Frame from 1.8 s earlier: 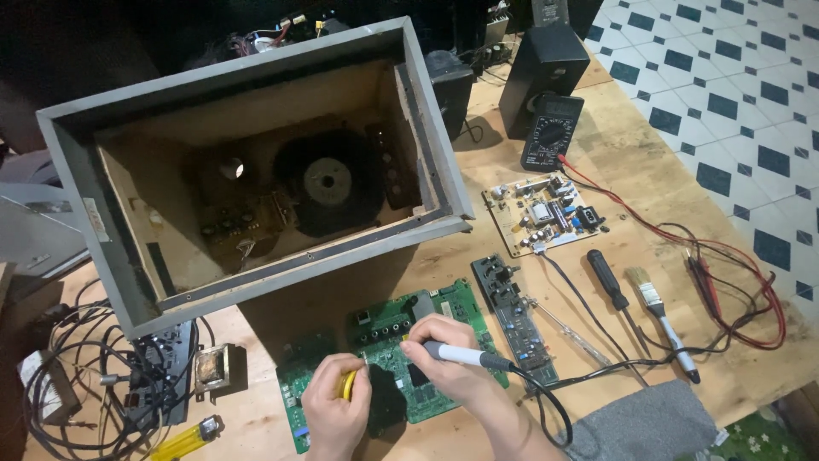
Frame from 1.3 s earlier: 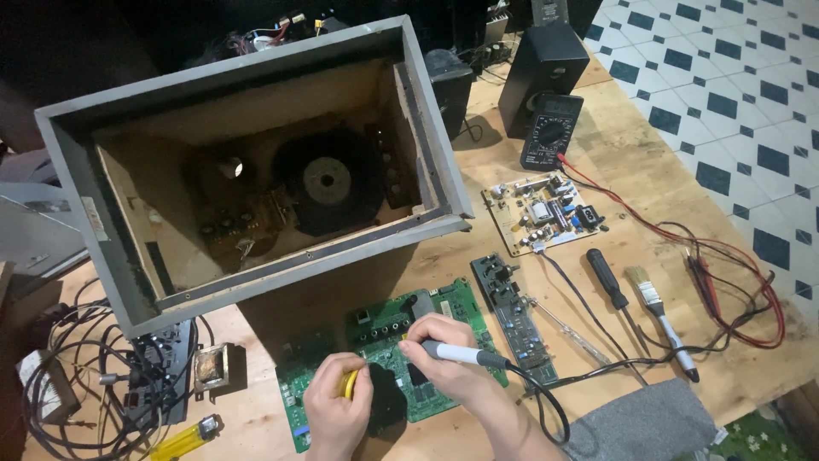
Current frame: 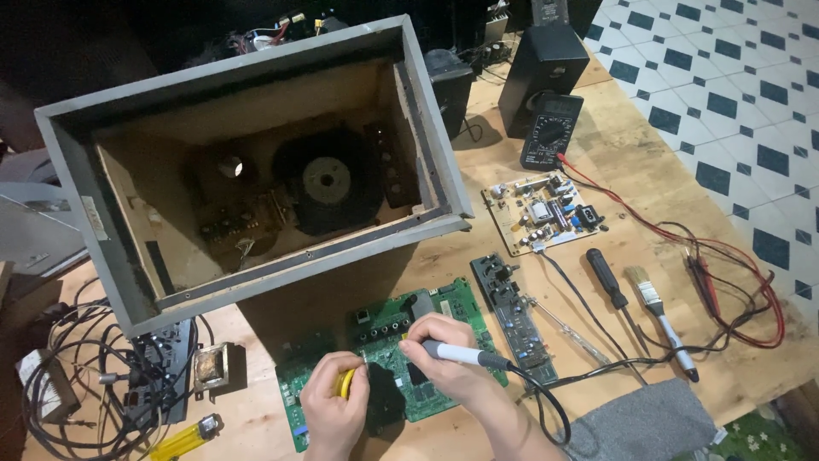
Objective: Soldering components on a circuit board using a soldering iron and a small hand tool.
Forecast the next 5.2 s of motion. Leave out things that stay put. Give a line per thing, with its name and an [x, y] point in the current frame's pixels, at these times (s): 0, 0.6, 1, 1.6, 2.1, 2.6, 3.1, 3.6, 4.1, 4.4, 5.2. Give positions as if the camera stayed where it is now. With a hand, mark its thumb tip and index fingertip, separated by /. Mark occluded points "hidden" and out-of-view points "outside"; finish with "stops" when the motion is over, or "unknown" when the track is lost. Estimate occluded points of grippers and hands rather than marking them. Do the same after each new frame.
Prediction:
gray and white soldering iron: [448, 351] [447, 352] [446, 352] [447, 353] [446, 352] [447, 351] [450, 347] [460, 332] [454, 333] stops
right hand: [401, 341]/[410, 351] [401, 342]/[409, 351] [399, 342]/[408, 351] [401, 342]/[408, 350] [399, 342]/[408, 351] [399, 341]/[408, 351] [399, 344]/[412, 348] [412, 333]/[424, 336] stops

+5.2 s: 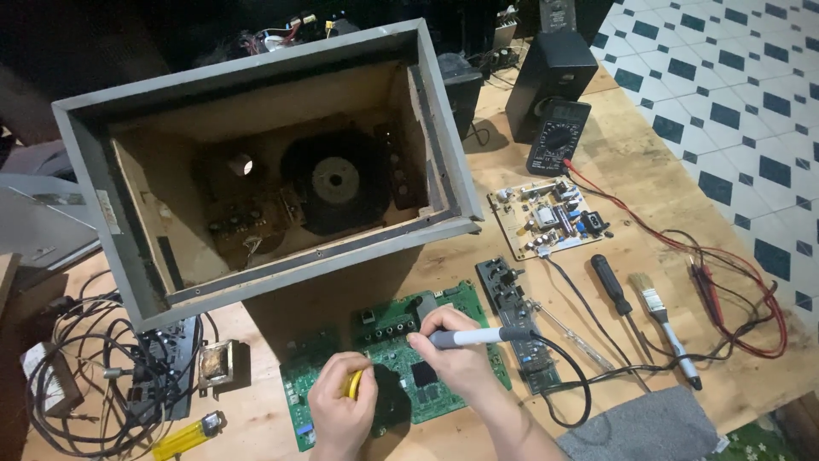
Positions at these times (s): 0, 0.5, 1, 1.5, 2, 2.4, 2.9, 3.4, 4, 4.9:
gray and white soldering iron: [462, 338] [461, 336] [461, 337] [459, 342] [451, 345] [452, 346] [454, 346] [464, 341] [450, 351] [448, 350]
small yellow hand tool: [353, 385] [354, 387] [354, 386] [348, 386] [348, 387] [345, 387] [345, 388] [339, 408] [338, 405] [334, 402]
left hand: [369, 371]/[370, 370] [370, 374]/[370, 374] [372, 373]/[372, 373] [365, 371]/[363, 371] [365, 372]/[362, 371] [359, 373]/[359, 373] [362, 370]/[361, 372] [359, 390]/[359, 390] [357, 389]/[355, 386] [350, 384]/[349, 382]
right hand: [411, 335]/[427, 340] [413, 335]/[430, 345] [412, 337]/[429, 346] [405, 339]/[421, 345] [400, 343]/[417, 347] [399, 345]/[416, 347] [401, 342]/[417, 345] [413, 330]/[416, 341] [398, 343]/[404, 351] [398, 343]/[402, 354]

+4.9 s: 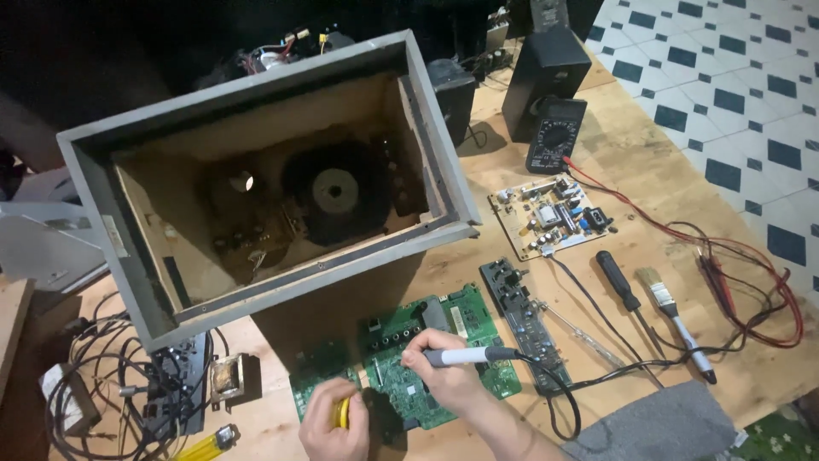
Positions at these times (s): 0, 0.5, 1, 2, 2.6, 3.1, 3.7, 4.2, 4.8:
small yellow hand tool: [343, 412] [342, 416] [341, 416] [347, 419] [352, 421] [357, 422] [364, 423] stops
left hand: [358, 394]/[357, 392] [360, 397]/[357, 399] [358, 399]/[358, 399] [366, 402]/[364, 402] [369, 405]/[369, 405] [370, 407]/[373, 407] [377, 407]/[379, 406] stops
right hand: [403, 351]/[407, 361] [407, 350]/[409, 361] [406, 352]/[408, 366] [407, 356]/[413, 372] [413, 351]/[417, 368] [412, 352]/[419, 368] [410, 353]/[419, 371] stops

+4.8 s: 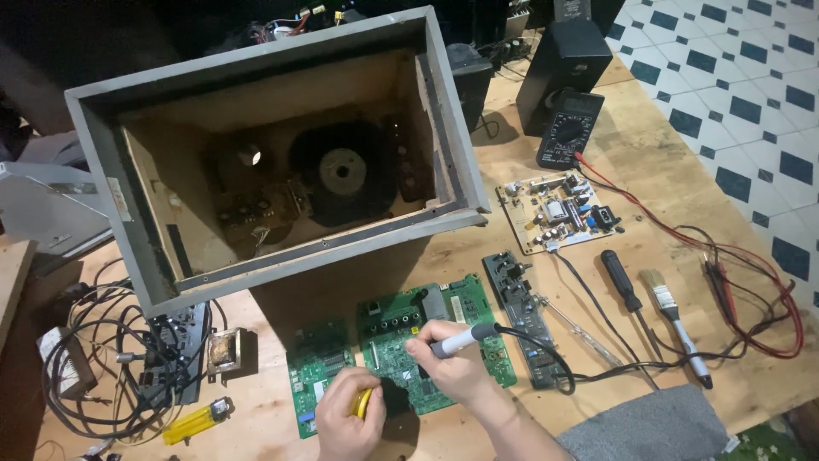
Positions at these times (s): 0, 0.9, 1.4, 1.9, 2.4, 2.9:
right hand: [407, 340]/[421, 358] [399, 350]/[419, 367] [398, 352]/[416, 369] [397, 352]/[412, 370] stops

